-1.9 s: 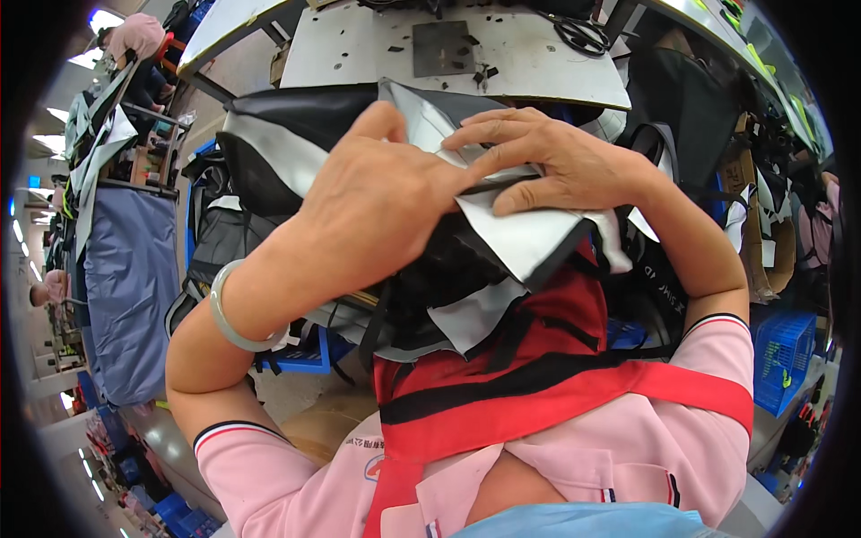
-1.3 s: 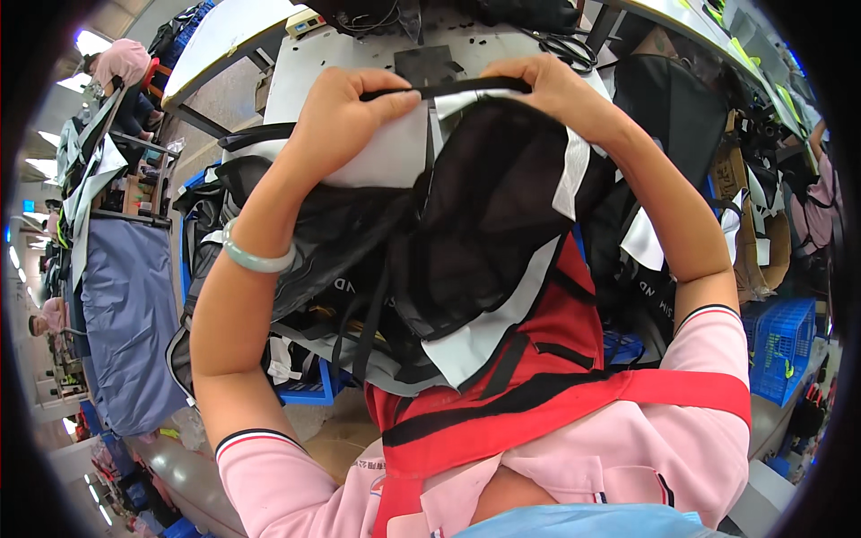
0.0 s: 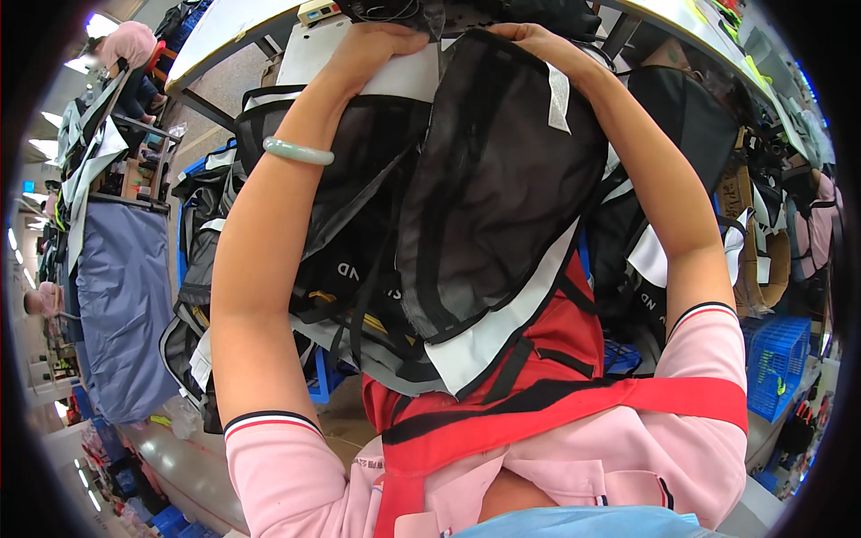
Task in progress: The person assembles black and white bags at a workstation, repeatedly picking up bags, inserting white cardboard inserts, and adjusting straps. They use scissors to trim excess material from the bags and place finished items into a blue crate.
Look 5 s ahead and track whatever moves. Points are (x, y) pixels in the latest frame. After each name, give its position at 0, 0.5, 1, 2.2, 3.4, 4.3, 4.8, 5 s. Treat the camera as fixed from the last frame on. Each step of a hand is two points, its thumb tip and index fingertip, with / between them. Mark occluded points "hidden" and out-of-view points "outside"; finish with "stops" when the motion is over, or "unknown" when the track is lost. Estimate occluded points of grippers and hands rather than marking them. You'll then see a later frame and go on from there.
black and white bag panel with mesh (first): (498, 202) (628, 218) (665, 348) stops
black and white bag panel with mesh (second): (357, 202) (372, 243) (331, 271) (632, 329) (600, 219) (587, 181) (590, 180) (613, 182)
black and white bag panel with mesh (third): hidden hidden hidden (339, 294) (272, 198) (320, 174) (318, 177) (315, 182)
left hand: (423, 41)/(423, 37) (526, 212)/(521, 200) (544, 372)/(550, 357) (495, 320)/(493, 297) (400, 121)/(399, 110) (405, 48)/(397, 50) (406, 39)/(396, 38) (387, 36)/(377, 38)
right hand: (486, 48)/(467, 43) (588, 82)/(535, 62) (441, 273)/(403, 252) (567, 292)/(572, 262) (510, 104)/(529, 106) (504, 47)/(522, 58) (511, 37)/(521, 45) (541, 29)/(547, 43)

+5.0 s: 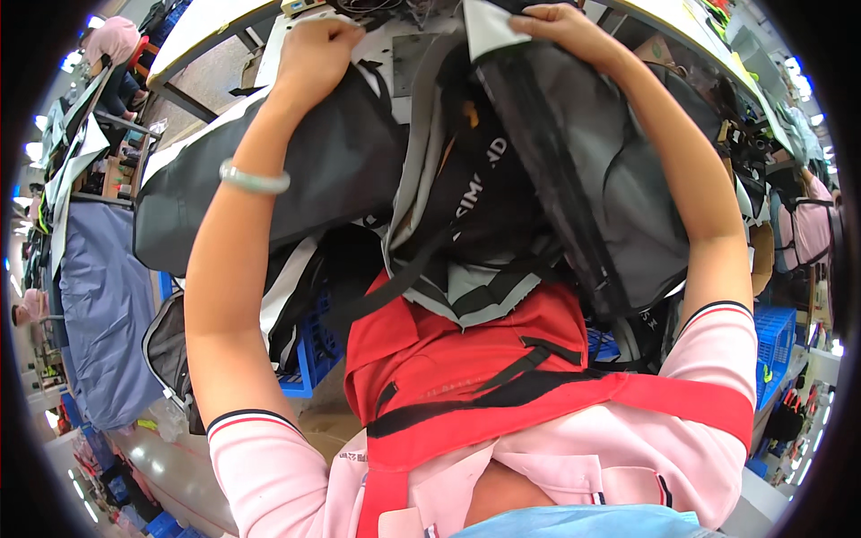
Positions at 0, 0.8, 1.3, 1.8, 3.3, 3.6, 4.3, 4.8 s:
black and white bag panel with mesh (second): (585, 168) (727, 248) (658, 255) (659, 228) stops
black and white bag panel with mesh (third): (289, 175) (210, 271) (240, 275) (194, 335) (314, 236) (310, 238) (339, 251) (332, 266)
black-handled scissors: (555, 48) (555, 48) (555, 48) (555, 48) (477, 176) (477, 171) (543, 98) (543, 98)
left hand: (360, 31)/(350, 33) (96, 371)/(98, 354) (112, 325)/(109, 300) (68, 438)/(52, 420) (401, 114)/(399, 109) (399, 116)/(402, 109) (379, 132)/(384, 121) (379, 148)/(382, 135)
right hand: (512, 20)/(518, 34) (827, 227)/(828, 223) (796, 223)/(804, 207) (591, 252)/(592, 218) (465, 233)/(466, 183) (464, 212)/(473, 164) (413, 157)/(401, 140) (408, 164)/(395, 165)

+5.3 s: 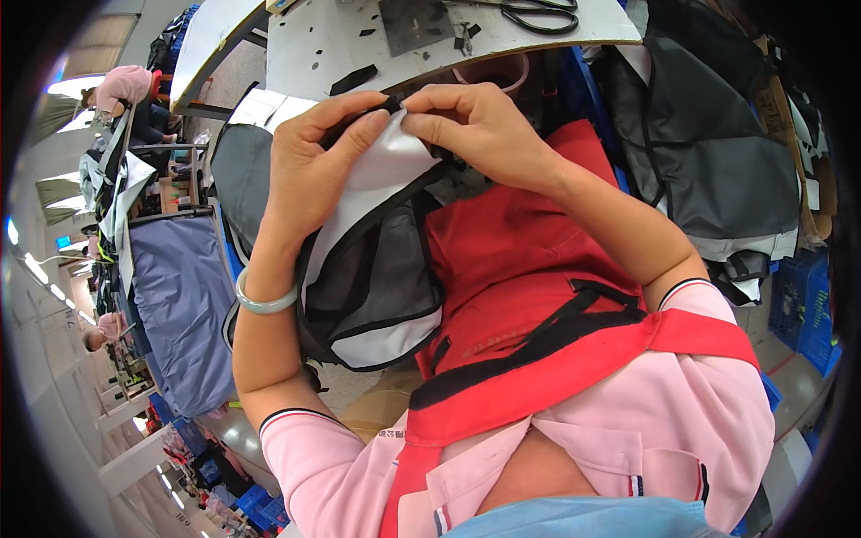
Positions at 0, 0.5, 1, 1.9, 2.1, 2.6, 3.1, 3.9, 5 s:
black and white bag panel with mesh (third): (352, 239) (345, 257) (351, 261) (346, 262) (341, 264) (339, 234) (346, 156) (357, 163) (331, 233)
left hand: (380, 121)/(381, 102) (375, 133)/(372, 122) (389, 146)/(379, 147) (363, 145)/(362, 133) (359, 147)/(358, 137) (355, 114)/(359, 102) (369, 13)/(366, 11) (339, 32)/(342, 29) (267, 135)/(285, 126)
right hand: (409, 128)/(399, 122) (401, 140)/(399, 134) (404, 155)/(410, 159) (385, 164)/(397, 167) (379, 164)/(394, 161) (386, 114)/(387, 111) (381, 25)/(381, 31) (412, 58)/(402, 68) (354, 181)/(352, 180)

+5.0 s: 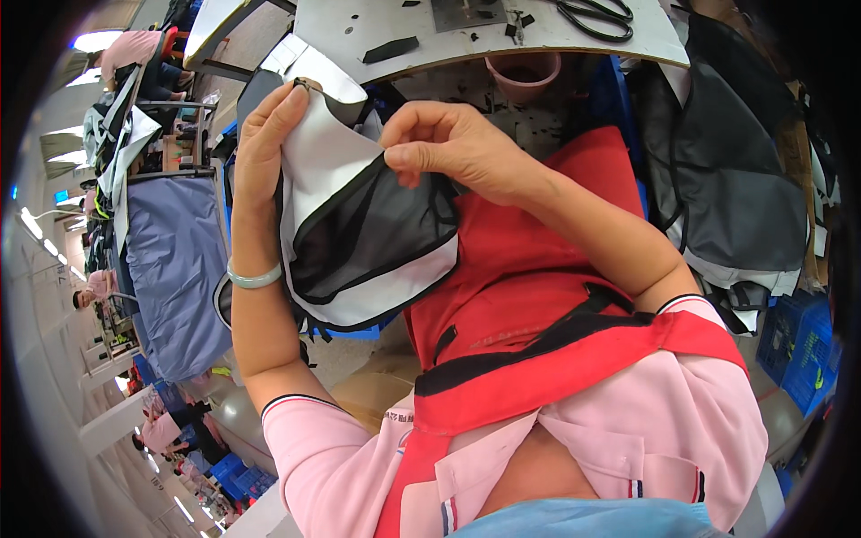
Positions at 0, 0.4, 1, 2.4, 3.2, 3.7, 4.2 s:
black and white bag panel with mesh (third): (352, 208) (348, 231) (348, 234) (384, 104) (332, 232) (360, 217) (396, 303)
left hand: (296, 93)/(316, 86) (273, 169)/(294, 164) (305, 152)/(329, 142) outside (217, 314)/(213, 293) (506, 361)/(506, 334) (329, 179)/(338, 164)
right hand: (392, 155)/(387, 154) (368, 212)/(370, 221) (386, 214)/(344, 187) outside (423, 193)/(430, 172) (372, 92)/(368, 82) (483, 266)/(458, 275)

